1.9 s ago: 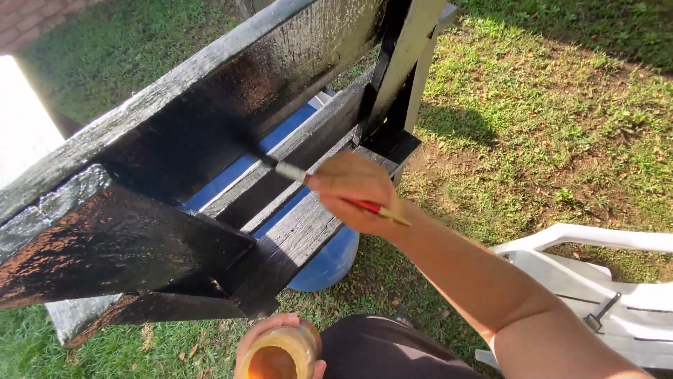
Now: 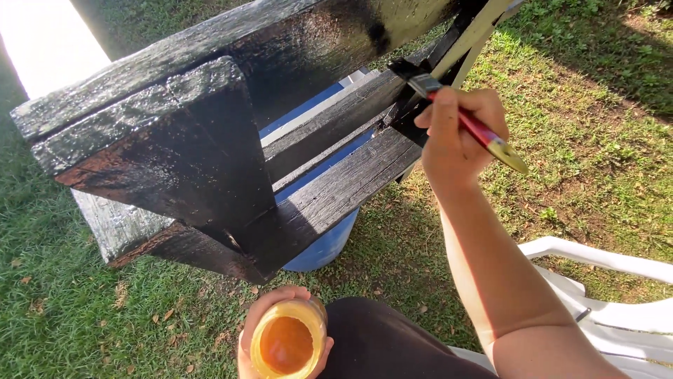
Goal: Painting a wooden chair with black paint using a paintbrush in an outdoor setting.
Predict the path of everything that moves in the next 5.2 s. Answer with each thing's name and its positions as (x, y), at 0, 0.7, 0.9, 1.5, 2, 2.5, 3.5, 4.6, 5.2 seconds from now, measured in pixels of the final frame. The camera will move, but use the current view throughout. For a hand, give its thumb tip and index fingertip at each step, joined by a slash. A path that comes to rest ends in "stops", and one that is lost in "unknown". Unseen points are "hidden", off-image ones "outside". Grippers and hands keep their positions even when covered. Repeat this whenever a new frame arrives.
red-handled paintbrush: (459, 114) (402, 278) (383, 333) (421, 286) (461, 203) (446, 85) (484, 86) (475, 129) (464, 119)
open jar of amber varnish: (288, 337) (324, 324) (324, 331) (332, 312) (345, 280) (312, 278) (304, 291) (297, 310) (296, 319)
left hand: (335, 337)/(297, 291) (340, 344)/(316, 280) (341, 350)/(317, 289) (348, 332)/(325, 270) (362, 310)/(342, 247) (343, 298)/(317, 243) (342, 307)/(306, 251) (338, 324)/(301, 268) (336, 329)/(300, 272)

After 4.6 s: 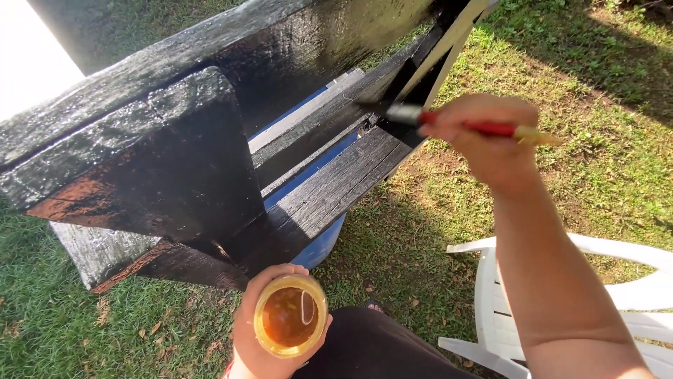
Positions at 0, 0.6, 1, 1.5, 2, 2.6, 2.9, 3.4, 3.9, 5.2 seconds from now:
red-handled paintbrush: (457, 123) (446, 114) (407, 125) (352, 173) (331, 175) (316, 196) (340, 182) (415, 101) (485, 54) (424, 76)
left hand: (333, 324)/(292, 271) (331, 330)/(291, 275) (326, 337)/(287, 272) (320, 321)/(282, 267) (316, 313)/(280, 264) (319, 315)/(284, 264) (322, 315)/(282, 268) (333, 330)/(291, 274) (332, 318)/(285, 265) (332, 329)/(289, 270)
right hand: (443, 117)/(441, 125) (430, 113)/(426, 118) (388, 134)/(383, 127) (346, 180)/(348, 176) (322, 180)/(325, 175) (311, 207)/(315, 200) (329, 181)/(332, 178) (409, 99)/(409, 101) (477, 55)/(476, 58) (414, 89)/(417, 79)

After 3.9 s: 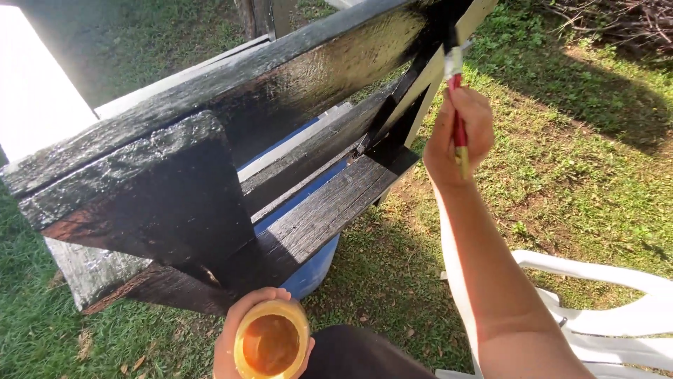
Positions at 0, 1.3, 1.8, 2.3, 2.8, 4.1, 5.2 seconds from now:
red-handled paintbrush: (456, 97) (399, 117) (461, 85) (354, 182) (438, 109) (443, 105) (358, 170)
left hand: (319, 345)/(274, 291) (319, 357)/(278, 296) (315, 359)/(275, 298) (319, 351)/(276, 301) (318, 350)/(275, 298) (324, 346)/(280, 294) (325, 349)/(282, 304)
right hand: (450, 97)/(448, 100) (392, 128)/(393, 120) (457, 87)/(454, 83) (354, 177)/(356, 185) (432, 116)/(432, 111) (440, 107)/(429, 108) (401, 171)/(355, 158)

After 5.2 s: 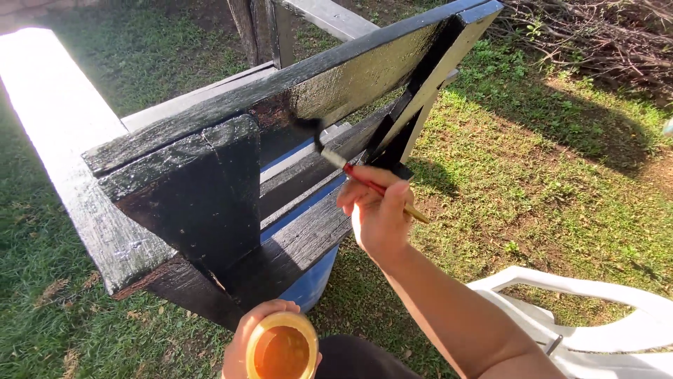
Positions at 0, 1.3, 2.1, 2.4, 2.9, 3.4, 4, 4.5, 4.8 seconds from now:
red-handled paintbrush: (363, 177) (449, 128) (424, 129) (449, 135) (432, 122) (398, 140) (436, 118) (418, 101) (484, 80)
open jar of amber varnish: (282, 347) (275, 348) (280, 350) (274, 353) (274, 353) (271, 354) (268, 354) (268, 354) (264, 359)
left hand: (330, 349)/(289, 305) (322, 351)/(282, 305) (327, 351)/(286, 305) (322, 355)/(281, 308) (321, 353)/(280, 307) (319, 353)/(277, 307) (315, 353)/(275, 307) (311, 370)/(273, 307) (296, 364)/(271, 312)
right hand: (402, 177)/(361, 166) (458, 137)/(439, 132) (435, 128)/(416, 128) (457, 141)/(441, 135) (436, 123)/(419, 121) (417, 141)/(399, 136) (438, 123)/(424, 111) (427, 106)/(413, 99) (487, 84)/(478, 70)

